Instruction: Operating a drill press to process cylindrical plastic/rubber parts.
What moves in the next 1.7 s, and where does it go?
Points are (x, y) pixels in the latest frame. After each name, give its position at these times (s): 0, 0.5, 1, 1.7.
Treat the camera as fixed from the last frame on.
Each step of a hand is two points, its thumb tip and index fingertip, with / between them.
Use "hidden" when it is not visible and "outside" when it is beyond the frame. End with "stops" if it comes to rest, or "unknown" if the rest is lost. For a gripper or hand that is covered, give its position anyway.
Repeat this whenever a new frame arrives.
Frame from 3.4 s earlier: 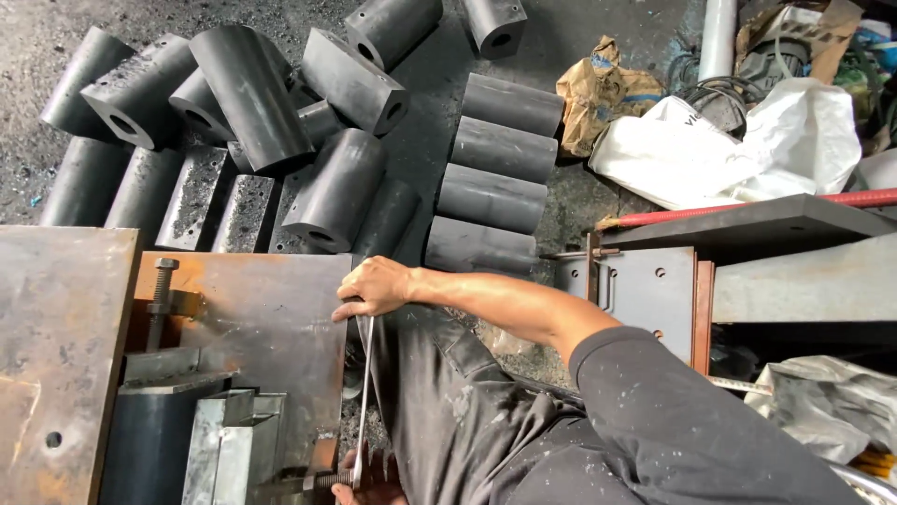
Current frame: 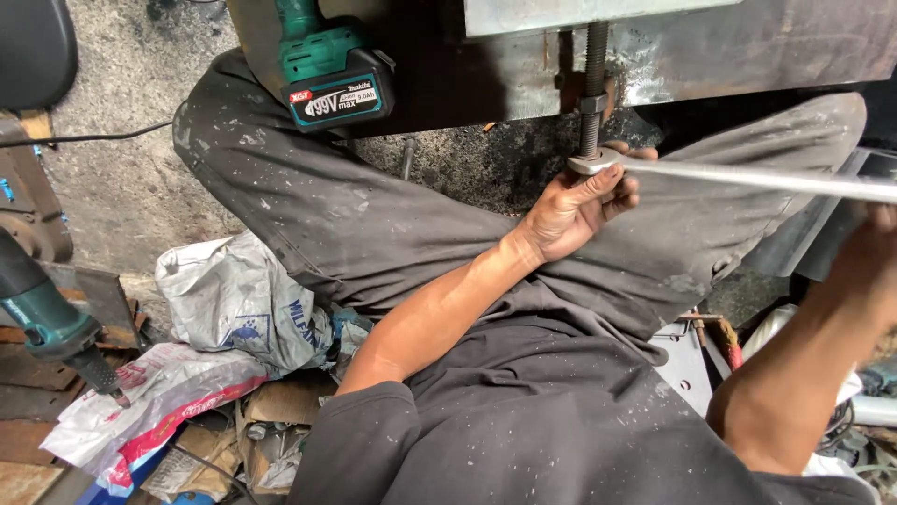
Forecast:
long silver wrench: (757, 178) (775, 193) (770, 187) (773, 197)
threaded hex-head clamp bolt: (591, 105) (583, 90) (595, 85) (585, 82)

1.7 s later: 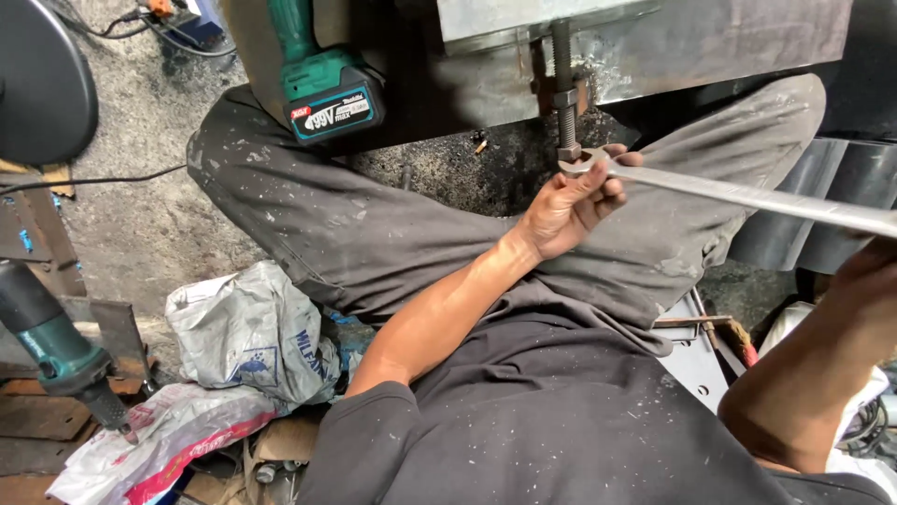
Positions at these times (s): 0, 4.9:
long silver wrench: (750, 198) (715, 210)
threaded hex-head clamp bolt: (565, 98) (588, 114)

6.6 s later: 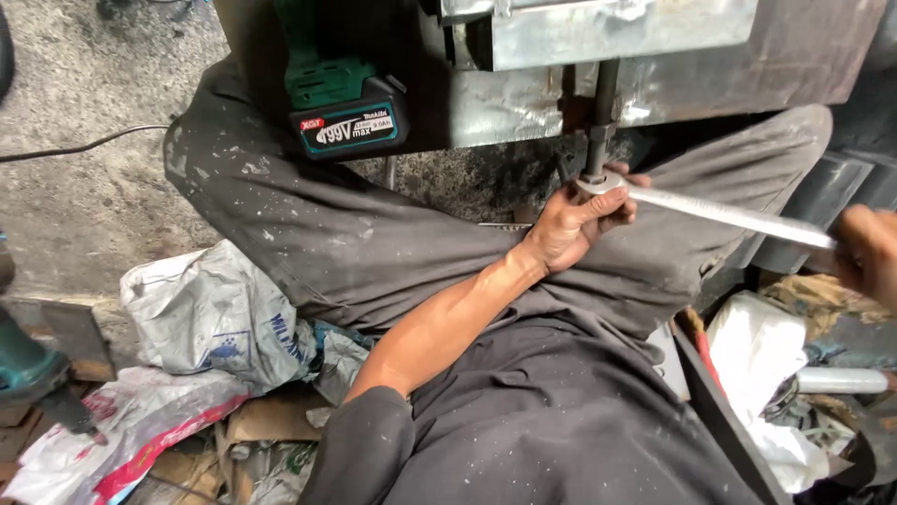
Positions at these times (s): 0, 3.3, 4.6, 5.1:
long silver wrench: (729, 216) (732, 198) (723, 189) (722, 263)
left hand: (615, 191)/(626, 169) (628, 187)/(648, 163) (628, 185)/(640, 149) (627, 186)/(641, 171)

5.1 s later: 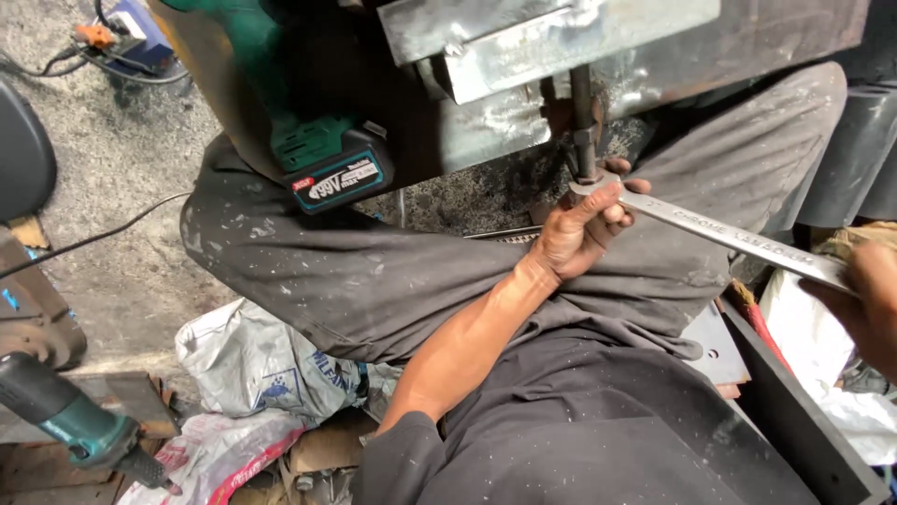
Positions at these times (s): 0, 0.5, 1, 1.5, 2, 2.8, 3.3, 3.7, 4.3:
long silver wrench: (736, 238) (717, 163) (777, 80) outside outside outside stops
threaded hex-head clamp bolt: (583, 135) (582, 145) (589, 124) (604, 102) (604, 102) (604, 102) hidden hidden hidden
left hand: (610, 185)/(625, 165) (619, 197)/(615, 171) (616, 190)/(616, 158) (593, 192)/(608, 174) (538, 235)/(540, 206) (266, 286)/(253, 299) (281, 246)/(238, 255) (324, 260)/(285, 254) (315, 375)/(317, 350)

